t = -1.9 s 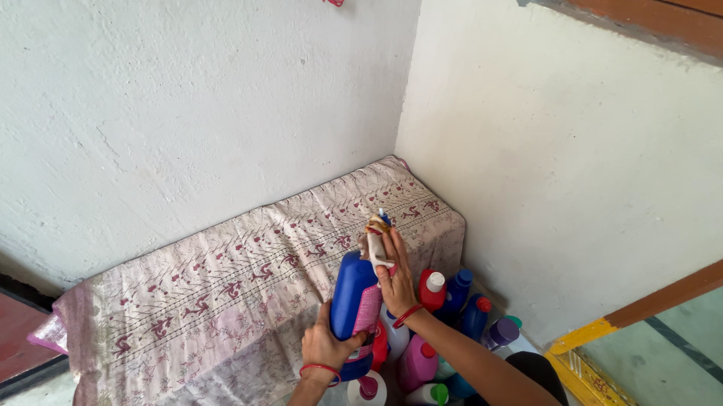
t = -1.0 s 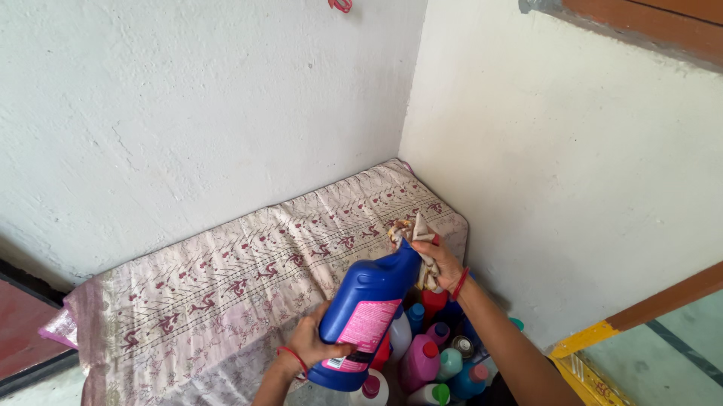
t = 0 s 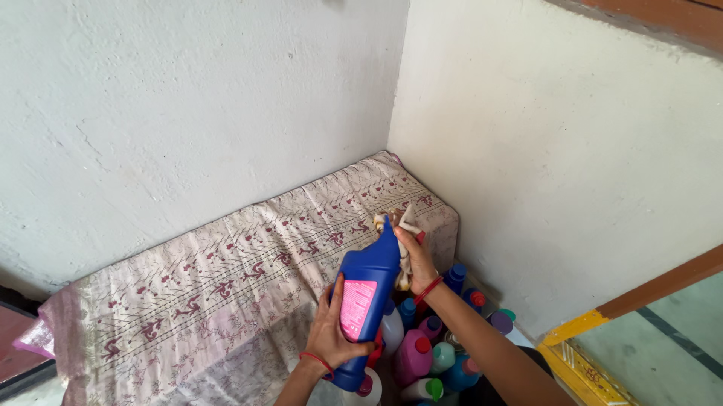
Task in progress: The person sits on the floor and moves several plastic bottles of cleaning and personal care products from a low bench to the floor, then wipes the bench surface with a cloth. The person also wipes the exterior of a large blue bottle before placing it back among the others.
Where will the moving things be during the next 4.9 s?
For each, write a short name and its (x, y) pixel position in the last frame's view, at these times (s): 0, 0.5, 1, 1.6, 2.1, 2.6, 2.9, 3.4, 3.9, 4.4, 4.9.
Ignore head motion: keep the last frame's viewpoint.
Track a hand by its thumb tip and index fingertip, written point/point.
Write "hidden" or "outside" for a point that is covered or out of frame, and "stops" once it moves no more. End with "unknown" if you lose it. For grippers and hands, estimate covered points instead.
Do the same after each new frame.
large blue toilet cleaner bottle with pink label: (364, 304) (366, 300) (343, 290) (347, 303) (358, 307) (317, 283) (307, 283) (291, 288) (292, 287) (304, 287) (321, 283)
stained beige wiping cloth: (403, 235) (389, 244) (342, 270) (337, 282) (357, 255) (338, 284) (327, 298) (330, 300) (330, 297) (350, 287) (350, 286)
left hand: (374, 348)/(338, 272) (361, 314)/(346, 276) (322, 288)/(352, 304) (326, 299)/(346, 299) (349, 317)/(360, 303) (305, 295)/(334, 284) (292, 281)/(327, 280) (264, 279)/(300, 271) (283, 289)/(323, 280) (281, 283)/(310, 270) (300, 285)/(328, 277)
right hand: (398, 229)/(389, 229) (394, 243)/(377, 247) (342, 299)/(334, 267) (344, 304)/(333, 283) (357, 275)/(352, 244) (348, 296)/(333, 266) (336, 324)/(322, 293) (332, 344)/(315, 324) (322, 343)/(307, 321) (349, 300)/(346, 272) (350, 294)/(341, 269)

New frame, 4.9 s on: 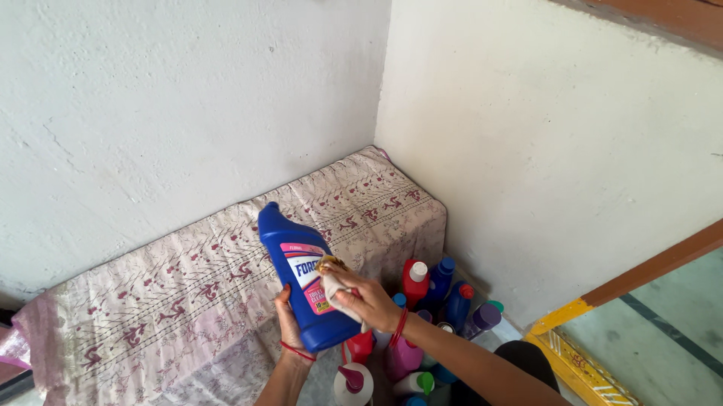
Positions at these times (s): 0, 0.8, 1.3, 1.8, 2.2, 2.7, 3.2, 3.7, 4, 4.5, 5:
large blue toilet cleaner bottle with pink label: (307, 282) (348, 288) (342, 284) (310, 274) (290, 263) (335, 284) (364, 315) (370, 319) (361, 316) (352, 306) (339, 294)
stained beige wiping cloth: (337, 284) (338, 255) (373, 246) (340, 267) (307, 296) (346, 255) (356, 236) (378, 227) (361, 238) (382, 256) (367, 266)
left hand: (285, 285)/(315, 276) (361, 337)/(345, 280) (341, 332)/(340, 295) (296, 289)/(313, 280) (283, 284)/(305, 277) (346, 317)/(336, 287) (372, 350)/(353, 293) (368, 364)/(358, 303) (359, 354)/(355, 305) (342, 347)/(345, 314) (332, 318)/(332, 299)
right hand: (337, 293)/(327, 268) (335, 283)/(329, 247) (374, 237)/(364, 219) (339, 278)/(343, 240) (310, 326)/(301, 288) (347, 265)/(347, 231) (358, 249)/(356, 220) (378, 227)/(382, 200) (364, 244)/(366, 213) (377, 237)/(367, 250) (369, 241)/(352, 247)

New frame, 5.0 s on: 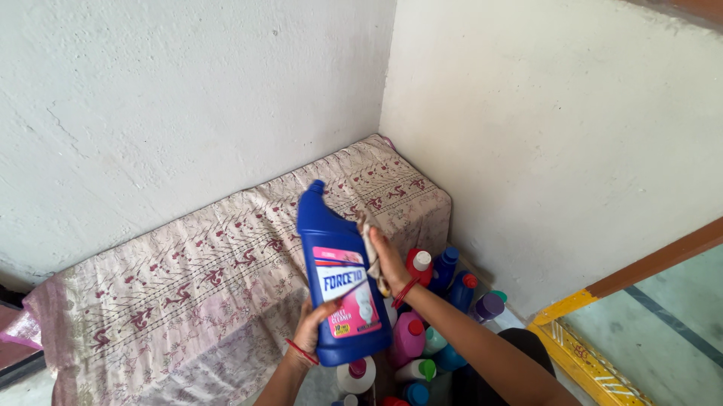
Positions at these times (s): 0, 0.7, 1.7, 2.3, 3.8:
large blue toilet cleaner bottle with pink label: (342, 282) (297, 254) (310, 248) (352, 269) (308, 252)
stained beige wiping cloth: (372, 255) (356, 267) (335, 280) (361, 245) (332, 270)
left hand: (336, 306)/(336, 287) (300, 271)/(289, 260) (318, 274)/(293, 252) (344, 285)/(343, 266) (305, 270)/(315, 261)
right hand: (374, 230)/(356, 236) (344, 280)/(339, 256) (335, 298)/(329, 258) (362, 253)/(360, 219) (327, 292)/(332, 248)

